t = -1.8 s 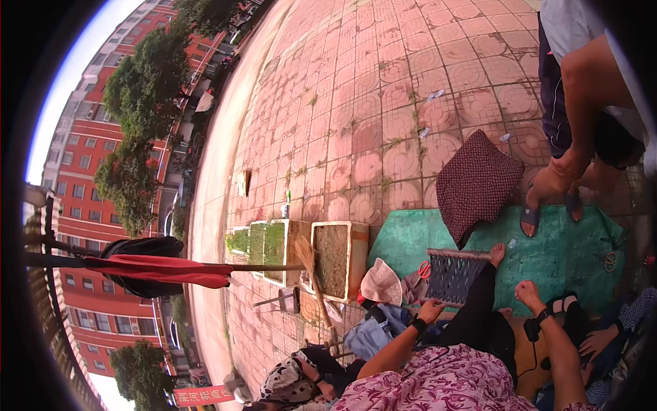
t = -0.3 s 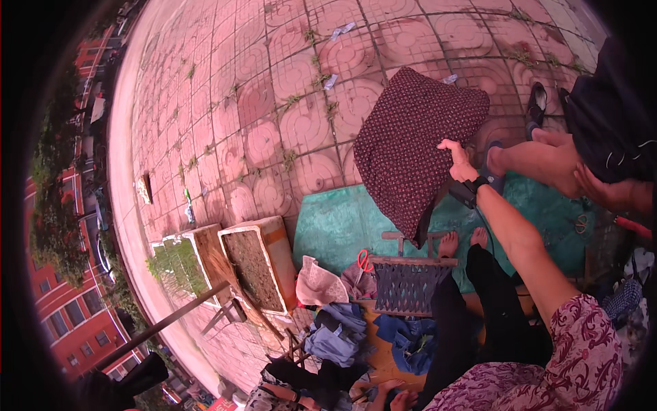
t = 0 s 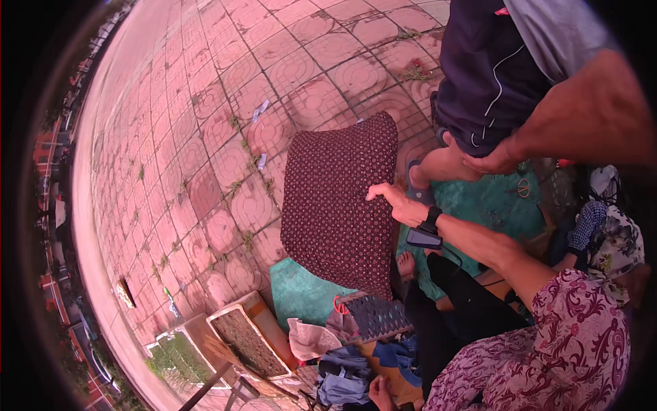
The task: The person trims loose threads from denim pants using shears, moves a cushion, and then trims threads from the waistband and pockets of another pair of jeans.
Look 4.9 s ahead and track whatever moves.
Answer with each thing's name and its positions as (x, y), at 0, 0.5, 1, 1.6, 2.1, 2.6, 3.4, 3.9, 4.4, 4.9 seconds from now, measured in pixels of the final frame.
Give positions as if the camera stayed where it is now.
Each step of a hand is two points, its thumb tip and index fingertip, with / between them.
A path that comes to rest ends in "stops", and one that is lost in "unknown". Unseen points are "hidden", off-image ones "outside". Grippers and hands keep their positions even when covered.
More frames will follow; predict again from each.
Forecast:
maroon patterned cushion seat: (341, 203) (435, 288) (515, 285) (562, 270) (553, 235) (530, 188) (520, 196) (560, 167) (556, 135) (572, 121)
left hand: (385, 370)/(385, 368) (370, 308)/(376, 300) (494, 295)/(483, 285) (550, 266)/(541, 253) (546, 232)/(538, 224) (521, 177)/(515, 163) (506, 170)/(509, 161) (539, 169)/(549, 160) (555, 128)/(547, 121) (568, 95)/(559, 92)
right hand: (383, 193)/(382, 190) (477, 294)/(477, 294) (529, 291)/(526, 292) (555, 296)/(565, 290) (541, 260)/(553, 250) (580, 236)/(569, 229) (559, 310)/(554, 313) (568, 203)/(565, 210) (558, 193)/(560, 171) (572, 155)/(576, 148)

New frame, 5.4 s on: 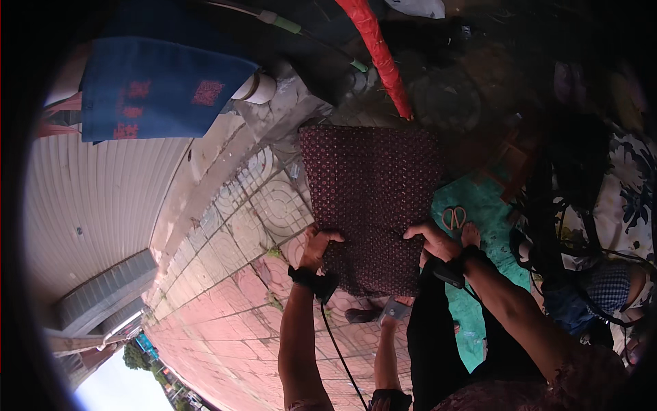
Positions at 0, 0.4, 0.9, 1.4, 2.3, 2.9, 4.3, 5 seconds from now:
maroon patterned cushion seat: (370, 206) (358, 180) (371, 178) (372, 183) (372, 183) (372, 183) (371, 215) (395, 232)
orange-handled shears: (455, 221) (455, 221) (455, 221) (455, 220) (478, 210) (528, 258) (525, 263) (525, 263)
left hand: (343, 234)/(341, 224) (337, 199)/(320, 180) (368, 208)/(353, 194) (414, 312)/(408, 303) (448, 338)/(440, 333) (482, 353)/(474, 341) (428, 242)/(423, 225) (428, 267)/(416, 258)
right hand: (419, 247)/(410, 229) (402, 213)/(399, 200) (387, 219)/(384, 214) (448, 228)/(461, 218) (475, 210)/(482, 208) (526, 259)/(529, 248) (374, 191)/(375, 181) (426, 204)/(420, 197)

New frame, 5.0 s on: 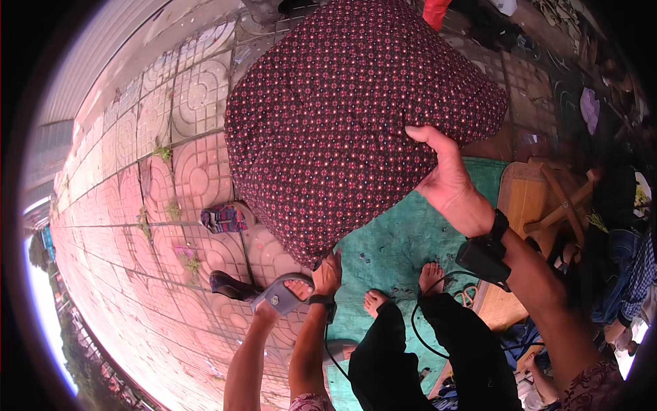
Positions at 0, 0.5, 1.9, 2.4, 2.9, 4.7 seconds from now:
left hand: (345, 252)/(333, 234) (347, 348)/(332, 337) outside outside outside outside
right hand: (419, 126)/(410, 116) (388, 242)/(397, 211) (389, 294)/(386, 207) (401, 358)/(403, 341) (400, 392)/(402, 381) outside

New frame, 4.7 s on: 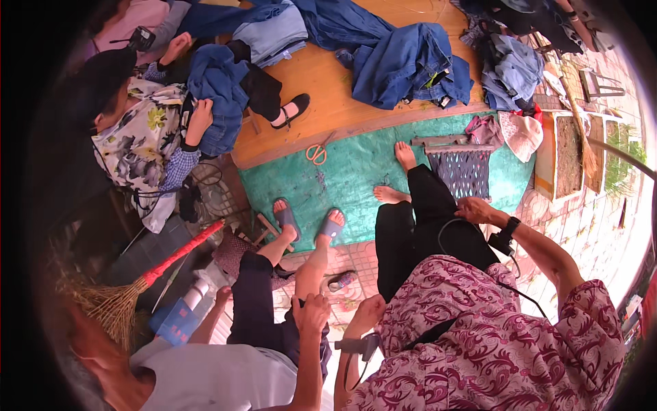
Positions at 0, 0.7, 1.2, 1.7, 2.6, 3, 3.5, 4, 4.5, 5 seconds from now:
folding stool with dark woven seat: (459, 170) (459, 170) (459, 170) (459, 170) (459, 170) (452, 174) (453, 173) (428, 178) (430, 172) (418, 148)
left hand: (386, 300)/(384, 304) (392, 264)/(385, 270) (368, 252)/(358, 256) (371, 241)/(363, 244) (429, 173)/(421, 174) (435, 154)/(428, 153) (442, 149)/(437, 148) (441, 141)/(440, 136) (415, 122)/(413, 116) (388, 102)/(388, 96)
right hand: (454, 212)/(464, 209) (465, 201)/(470, 204) (446, 190)/(456, 192) (475, 176)/(486, 178) (462, 140)/(466, 140) (458, 163)/(451, 157) (460, 174)/(459, 170) (443, 178)/(441, 174) (431, 169)/(435, 163) (436, 164)/(435, 160)

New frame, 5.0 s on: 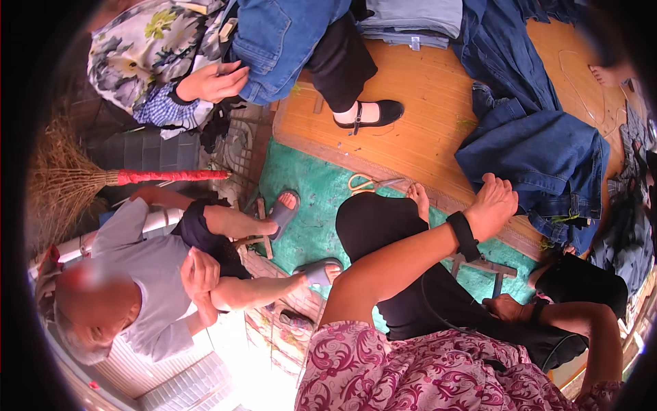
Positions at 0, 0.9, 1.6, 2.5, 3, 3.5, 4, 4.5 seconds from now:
left hand: (498, 206)/(505, 198) (468, 308)/(463, 296) (428, 296)/(403, 296) (399, 340)/(384, 346) (429, 269)/(405, 268) (435, 263)/(413, 267) (432, 271)/(412, 269) (418, 298)/(396, 304)
right hand: (484, 313)/(487, 306) (545, 255)/(556, 248) (582, 320)/(577, 318) (538, 310)/(539, 313) (571, 326)/(564, 320) (575, 336)/(567, 347) (511, 358)/(514, 363) (436, 271)/(450, 274)

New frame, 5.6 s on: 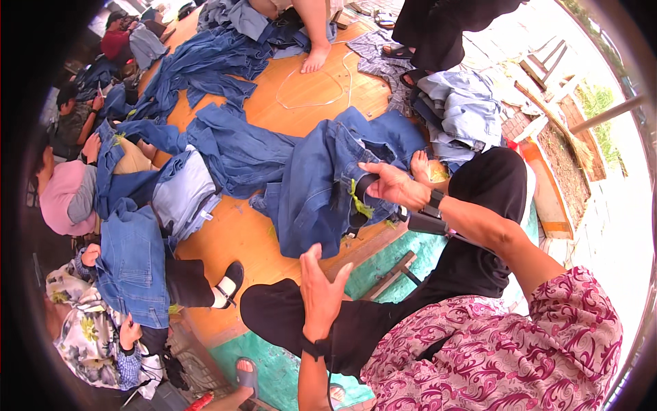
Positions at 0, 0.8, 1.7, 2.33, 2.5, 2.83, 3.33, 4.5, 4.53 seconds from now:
blue jeans with black waist lining: (334, 183) (336, 229) (300, 205) (336, 188) (396, 260) (396, 319) (355, 270) (342, 258) (340, 259)
left hand: (352, 265)/(326, 250) (241, 208)/(218, 179) (179, 201)/(171, 191) (149, 266)/(134, 242) (118, 342)/(103, 317) (169, 369)/(170, 353) (285, 328)/(278, 315) (264, 334)/(266, 330) (261, 335)/(265, 331)
right hand: (364, 162)/(366, 165) (388, 199)/(396, 140) (402, 112)/(388, 89) outside unknown

